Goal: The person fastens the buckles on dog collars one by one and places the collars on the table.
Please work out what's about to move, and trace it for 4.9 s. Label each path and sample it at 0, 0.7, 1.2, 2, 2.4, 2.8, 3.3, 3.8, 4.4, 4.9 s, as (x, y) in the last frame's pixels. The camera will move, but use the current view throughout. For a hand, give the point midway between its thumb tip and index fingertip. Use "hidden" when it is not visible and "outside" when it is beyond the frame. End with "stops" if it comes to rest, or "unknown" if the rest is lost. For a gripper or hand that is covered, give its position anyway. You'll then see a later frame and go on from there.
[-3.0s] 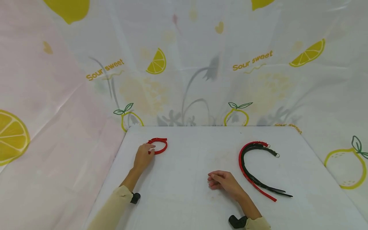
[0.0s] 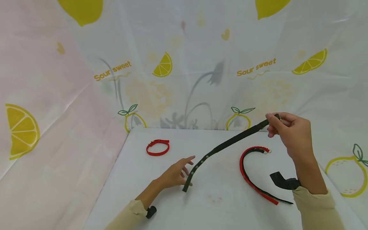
dark green dog collar: (225, 144) (210, 170) (206, 192) (197, 212) (188, 210) (187, 210) (188, 210) (192, 210) (194, 213) (194, 221)
left hand: (190, 172) (178, 165) (180, 156) (187, 176) (190, 180) (191, 179) (192, 179) (193, 178) (196, 179) (196, 179)
right hand: (266, 119) (236, 153) (226, 162) (215, 176) (213, 172) (205, 176) (204, 175) (204, 175) (200, 180) (199, 180)

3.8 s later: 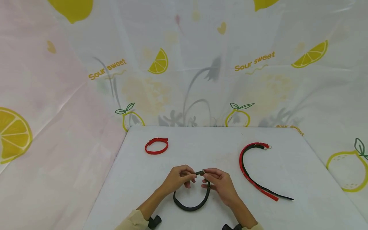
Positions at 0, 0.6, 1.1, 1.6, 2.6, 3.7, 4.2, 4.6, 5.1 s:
dark green dog collar: (190, 209) (193, 212) (193, 219) (193, 216) (196, 218) (196, 215) (194, 203) stops
right hand: (202, 173) (199, 178) (198, 179) (201, 176) (200, 177) (204, 174) (211, 169) (206, 172) (207, 170)

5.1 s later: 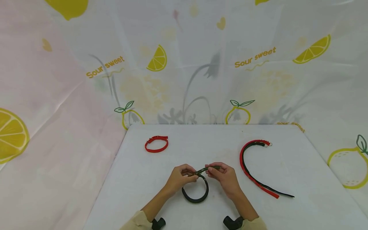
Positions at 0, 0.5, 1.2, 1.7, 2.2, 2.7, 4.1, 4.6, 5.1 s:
dark green dog collar: (195, 201) (195, 198) (195, 195) (197, 197) (201, 200) (200, 200) (203, 193) (203, 190) (203, 195)
right hand: (207, 169) (211, 168) (206, 171) (199, 173) (198, 174) (197, 173) (206, 170) (209, 170) (207, 171)

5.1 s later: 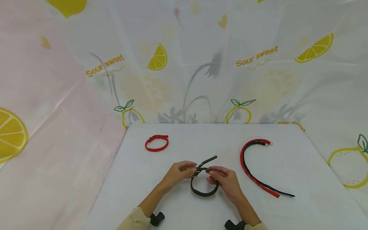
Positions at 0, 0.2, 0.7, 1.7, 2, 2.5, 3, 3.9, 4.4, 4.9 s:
dark green dog collar: (204, 194) (201, 198) (203, 200) (204, 204) (204, 204) (204, 205) (203, 197) (196, 195) (194, 190) (197, 187)
left hand: (192, 169) (196, 166) (198, 167) (190, 172) (191, 174) (196, 175) (193, 178) (185, 171) (182, 169) (184, 172)
right hand: (208, 171) (204, 173) (201, 175) (200, 174) (200, 176) (201, 176) (207, 170) (208, 170) (203, 173) (207, 171)

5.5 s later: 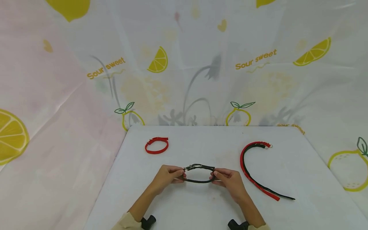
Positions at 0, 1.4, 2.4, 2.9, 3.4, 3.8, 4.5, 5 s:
dark green dog collar: (198, 181) (185, 154) (179, 151) stops
black dog collar: (247, 170) (247, 170) (247, 170) (247, 170) (247, 170) (247, 170) (241, 170) (236, 174)
left hand: (181, 173) (175, 176) (176, 178) (178, 180) (182, 182) stops
right hand: (211, 172) (194, 146) (187, 146) (191, 147) (214, 141) (246, 139) (255, 149) (257, 147)

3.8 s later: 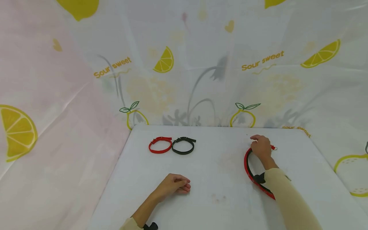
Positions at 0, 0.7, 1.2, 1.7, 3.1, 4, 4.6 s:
black dog collar: (251, 174) (248, 172) (244, 176) (254, 174) (210, 174) (201, 203) (197, 202)
left hand: (185, 183) (184, 183) (186, 185) (186, 186) (173, 164) (180, 163) (187, 173)
right hand: (251, 141) (259, 150) (261, 149) (273, 133) (236, 156) (221, 167) (211, 174)

